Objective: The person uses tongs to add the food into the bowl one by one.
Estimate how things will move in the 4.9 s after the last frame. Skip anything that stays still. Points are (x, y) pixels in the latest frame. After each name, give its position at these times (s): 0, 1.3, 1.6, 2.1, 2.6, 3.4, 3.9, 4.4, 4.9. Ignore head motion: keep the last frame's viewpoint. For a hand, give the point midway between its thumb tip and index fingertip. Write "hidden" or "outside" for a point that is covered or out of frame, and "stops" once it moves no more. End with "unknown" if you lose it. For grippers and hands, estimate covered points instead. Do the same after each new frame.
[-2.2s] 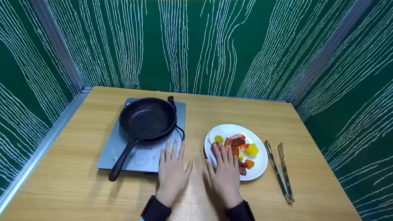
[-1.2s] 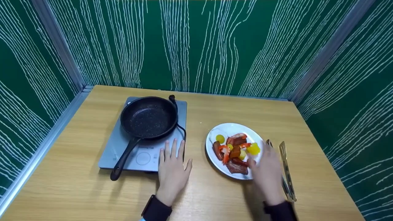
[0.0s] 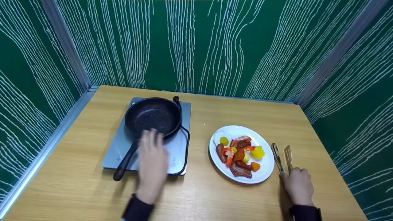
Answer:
metal tongs: (284, 163) (286, 155) (274, 160) (270, 162) (271, 161) (259, 141) (203, 115) (167, 108) (165, 110)
yellow corn cob piece: (258, 152) (258, 152) (258, 152) (258, 152) (258, 152) (246, 130) (191, 108) (155, 106) (155, 109)
left hand: (170, 140) (143, 142) stops
right hand: (294, 173) (300, 163) (289, 168) (286, 170) (287, 170) (273, 151) (218, 122) (182, 113) (179, 114)

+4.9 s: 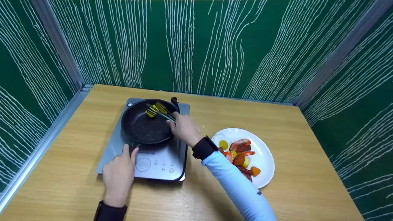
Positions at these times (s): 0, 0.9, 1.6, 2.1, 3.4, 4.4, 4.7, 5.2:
metal tongs: (163, 114) (164, 117) (169, 117) (197, 128) (236, 150) (235, 149) (235, 149) (235, 145)
right hand: (178, 117) (179, 121) (185, 123) (213, 138) (252, 159) stops

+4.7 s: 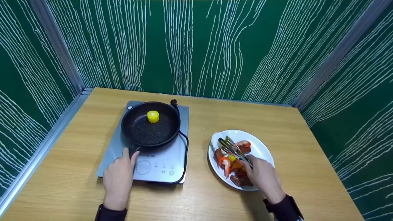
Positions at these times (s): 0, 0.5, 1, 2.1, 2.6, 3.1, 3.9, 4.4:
metal tongs: (235, 150) (235, 146) (235, 144) (196, 127) (170, 129) (166, 132) (162, 130) (163, 131)
fried egg: (219, 141) (219, 138) (220, 134) (178, 121) (155, 127) (153, 133) stops
right hand: (251, 162) (252, 159) (252, 157) (213, 139) (191, 138) (185, 139) (182, 137) (181, 137)

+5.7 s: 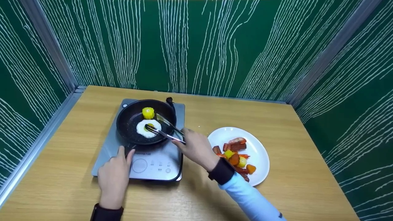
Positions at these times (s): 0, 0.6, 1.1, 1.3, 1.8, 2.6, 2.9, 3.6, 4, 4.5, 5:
metal tongs: (166, 130) (198, 150) (225, 160) (228, 164) (228, 168) (229, 167) (229, 167) (228, 165) (228, 164) (226, 155) (207, 136)
orange and white shrimp: (222, 157) (222, 157) (222, 157) (222, 157) (222, 157) (220, 159) (220, 159) (219, 158) (217, 156) (214, 149) (195, 131)
right hand: (185, 138) (214, 159) (241, 172) (245, 175) (246, 178) (247, 178) (247, 177) (247, 177) (247, 176) (245, 167) (226, 148)

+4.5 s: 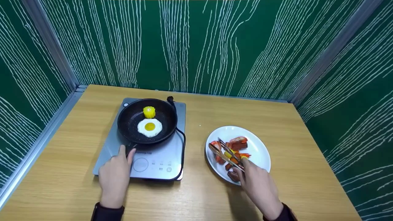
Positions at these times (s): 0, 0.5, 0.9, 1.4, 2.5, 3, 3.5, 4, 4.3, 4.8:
metal tongs: (227, 154) (208, 135) (183, 119) (168, 117) (166, 119) (166, 120) (167, 122) (169, 127) (178, 132) (198, 140)
orange and white shrimp: (216, 147) (196, 130) (172, 115) (160, 116) stops
right hand: (246, 166) (228, 147) (203, 130) (186, 125) (184, 126) (184, 127) (185, 130) (189, 136) (197, 141) (216, 152)

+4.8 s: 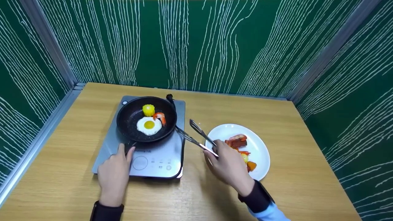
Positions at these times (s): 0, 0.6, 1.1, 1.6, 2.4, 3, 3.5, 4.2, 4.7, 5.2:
metal tongs: (198, 138) (228, 143) (248, 142) (249, 141) (252, 141) (249, 140) (249, 137) (236, 133) (215, 122) (180, 116)
orange and white shrimp: (237, 138) (237, 138) (237, 138) (237, 138) (234, 135) (232, 131) (233, 128) (219, 124) (196, 114) (160, 110)
right hand: (217, 150) (244, 152) (263, 154) (264, 152) (267, 151) (263, 152) (263, 150) (252, 146) (231, 134) (200, 127)

